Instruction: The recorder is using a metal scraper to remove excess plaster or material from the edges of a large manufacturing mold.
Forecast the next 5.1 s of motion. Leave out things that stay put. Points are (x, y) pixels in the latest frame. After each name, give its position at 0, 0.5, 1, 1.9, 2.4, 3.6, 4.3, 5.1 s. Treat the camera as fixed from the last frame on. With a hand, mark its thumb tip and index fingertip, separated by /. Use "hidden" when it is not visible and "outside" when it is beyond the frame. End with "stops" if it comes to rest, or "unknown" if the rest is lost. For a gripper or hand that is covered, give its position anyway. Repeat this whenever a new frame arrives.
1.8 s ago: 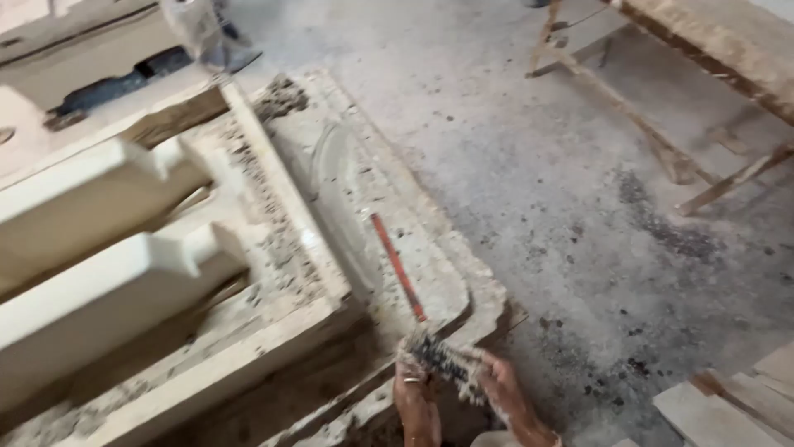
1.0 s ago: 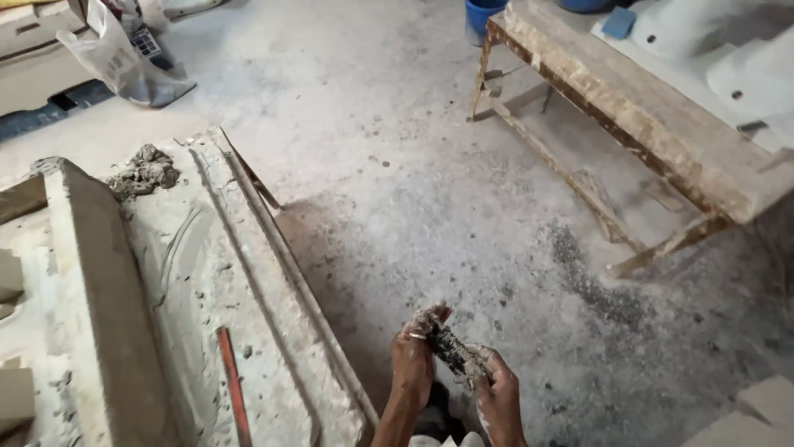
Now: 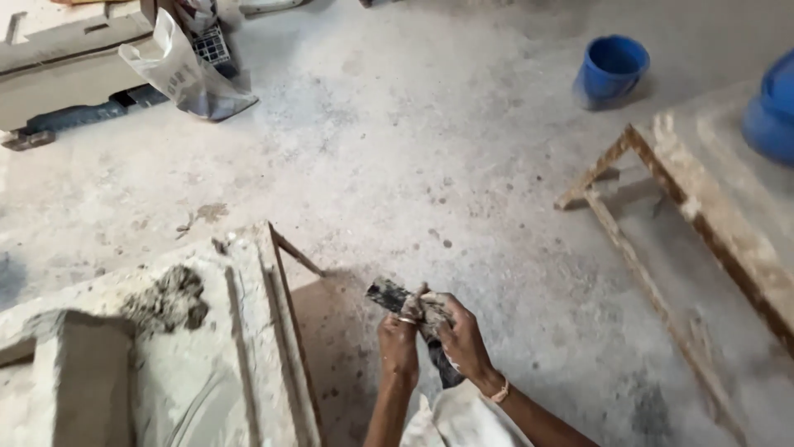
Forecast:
dark metal scraper: (407, 304) (326, 185) (187, 114) (9, 181) outside (54, 353) (16, 364) (18, 376)
left hand: (413, 301)/(423, 288) (337, 206)/(339, 206) (196, 131)/(196, 130) (122, 260)/(122, 264) (116, 290)/(122, 306) (60, 345)/(71, 340) (55, 344)/(65, 346) (51, 345)/(64, 345)
right hand: (436, 321)/(426, 302) (312, 172)/(307, 169) (180, 107)/(173, 109) outside outside (37, 330)/(53, 342) (4, 349)/(24, 362) (7, 369)/(17, 390)

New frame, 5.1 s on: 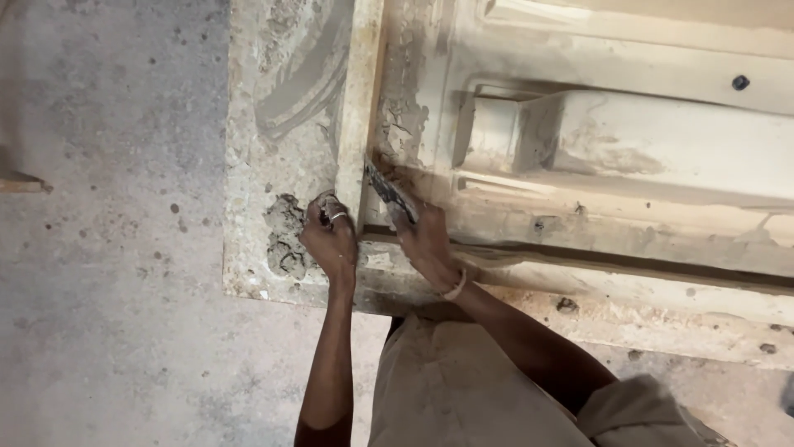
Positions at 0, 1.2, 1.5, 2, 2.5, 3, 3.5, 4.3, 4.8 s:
dark metal scraper: (390, 192) (387, 184) (399, 192) (381, 211) (378, 217) (377, 205) (374, 230) (420, 236) (407, 216)
left hand: (333, 204)/(335, 203) (316, 210)/(307, 199) (322, 217)/(309, 198) (317, 213)/(311, 197) (316, 221)/(304, 204) (314, 215)/(307, 201) stops
right hand: (397, 205)/(396, 179) (387, 188)/(384, 159) (409, 189)/(393, 173) (398, 221)/(384, 208) (393, 220)/(367, 212) (392, 208)/(372, 202) (382, 223)/(363, 225) (419, 221)/(404, 223) (412, 217)/(402, 208)

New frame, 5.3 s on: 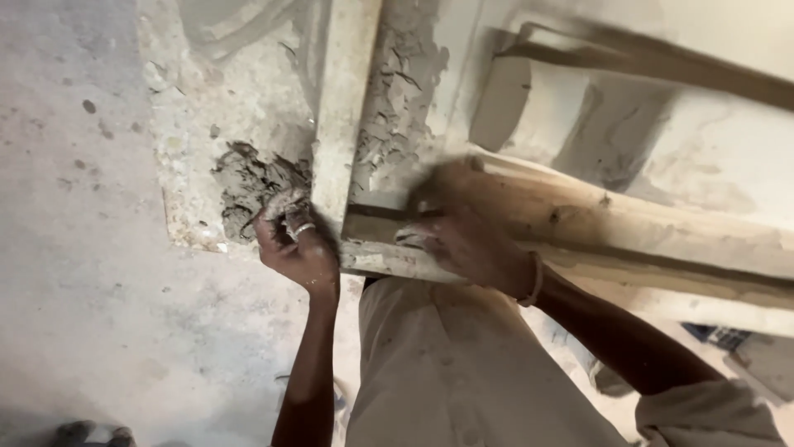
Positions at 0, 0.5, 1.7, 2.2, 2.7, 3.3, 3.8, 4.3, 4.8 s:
dark metal scraper: (413, 236) (406, 227) (482, 301) (660, 270) (616, 257) (583, 250) (602, 253) (527, 250) (467, 242)
left hand: (291, 216)/(284, 197) (298, 220)/(292, 205) (444, 303)/(434, 265) (421, 281)/(363, 299) (470, 273)/(411, 275) (475, 277)/(432, 280) (470, 287)/(421, 275) (481, 293)/(438, 283) (465, 283)/(417, 267)
right hand: (431, 243)/(412, 227) (413, 234)/(401, 225) (515, 338)/(514, 298) (668, 302)/(653, 255) (634, 273)/(607, 257) (604, 266)/(578, 252) (615, 258)/(592, 251) (541, 264)/(525, 249) (491, 254)/(468, 241)

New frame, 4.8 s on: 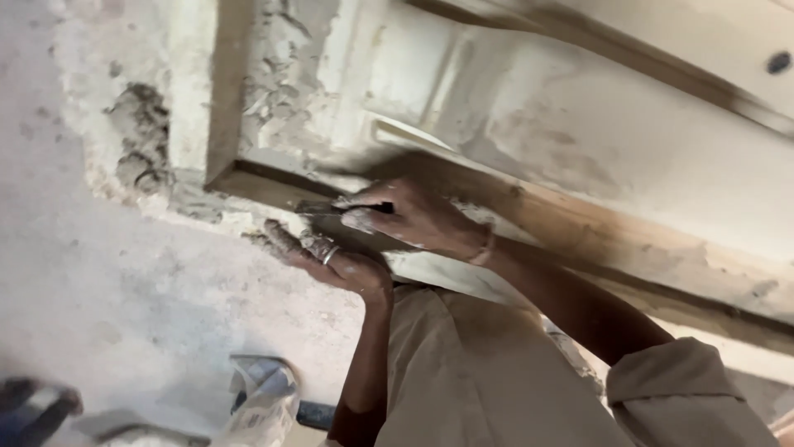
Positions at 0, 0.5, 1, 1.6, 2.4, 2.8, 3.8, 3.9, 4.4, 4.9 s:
dark metal scraper: (337, 209) (637, 292) (592, 279) (542, 257) (533, 259) (496, 251) (441, 222) (419, 211) (499, 242) (532, 253)
left hand: (325, 252)/(273, 227) (360, 254)/(311, 245) (370, 262)/(317, 252) (362, 260)/(319, 255) (419, 250)/(390, 230) (431, 247)/(413, 230) (410, 254)/(404, 228) (408, 253)/(403, 228) (413, 252)/(410, 228) (423, 251)/(415, 233)
right hand: (360, 224)/(342, 210) (660, 306)/(636, 291) (607, 293)/(585, 280) (567, 267)/(548, 254) (547, 272)/(532, 262) (514, 258)/(500, 244) (460, 235)/(439, 222) (438, 220)/(416, 213) (498, 240)/(481, 238) (542, 263)/(520, 255)

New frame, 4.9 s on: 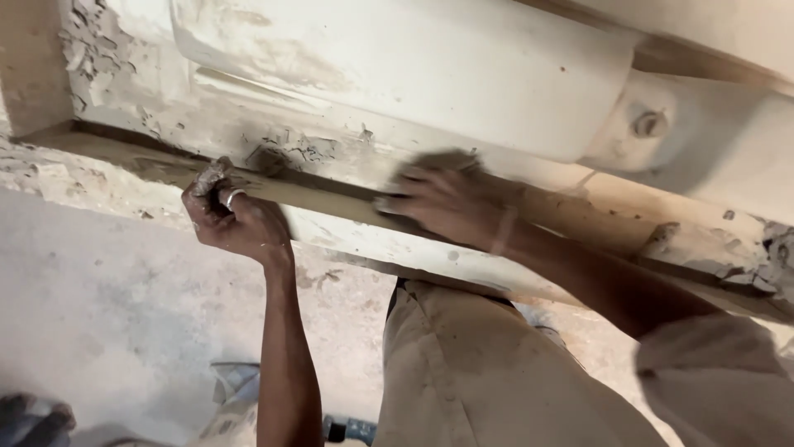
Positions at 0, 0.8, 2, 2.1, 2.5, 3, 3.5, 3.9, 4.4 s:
dark metal scraper: (391, 202) (639, 267) (539, 240) (484, 231) (470, 223) (440, 219) (428, 218) (403, 214) (571, 252)
left hand: (224, 189)/(218, 172) (437, 205)/(424, 205) (418, 228)/(402, 219) (421, 226)/(405, 215) (420, 221)/(404, 207) (420, 233)/(400, 216) (417, 236)/(388, 210) (408, 237)/(388, 216) (421, 233)/(395, 209)
right hand: (403, 212)/(378, 205) (656, 300)/(632, 236) (571, 254)/(546, 241) (532, 240)/(496, 229) (519, 239)/(483, 228) (486, 229)/(449, 220) (476, 227)/(443, 217) (442, 221)/(411, 210) (619, 267)/(584, 253)

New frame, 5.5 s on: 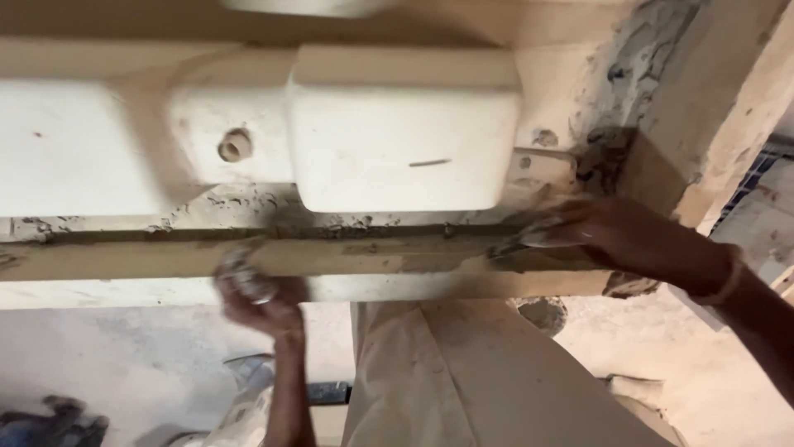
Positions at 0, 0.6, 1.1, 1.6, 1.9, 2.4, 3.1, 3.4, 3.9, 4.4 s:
dark metal scraper: (515, 243) (511, 251) (487, 245) (426, 258) (471, 244) (409, 242) (432, 235) (409, 226) (497, 235) (462, 234)
left hand: (240, 282)/(234, 255) (263, 266)/(269, 247) (263, 267)/(269, 249) (261, 260)/(261, 237) (265, 272)/(261, 249) (267, 262)/(268, 238) (263, 265)/(258, 242) (266, 255)/(232, 230) (264, 250)/(252, 228) (262, 247)/(250, 229)
right hand: (556, 250)/(522, 244) (572, 258)/(531, 245) (527, 254)/(503, 249) (482, 257)/(450, 260) (502, 255)/(481, 247) (476, 232)/(425, 246) (472, 231)/(425, 235) (445, 233)/(421, 233) (536, 243)/(509, 237) (509, 235)/(476, 235)

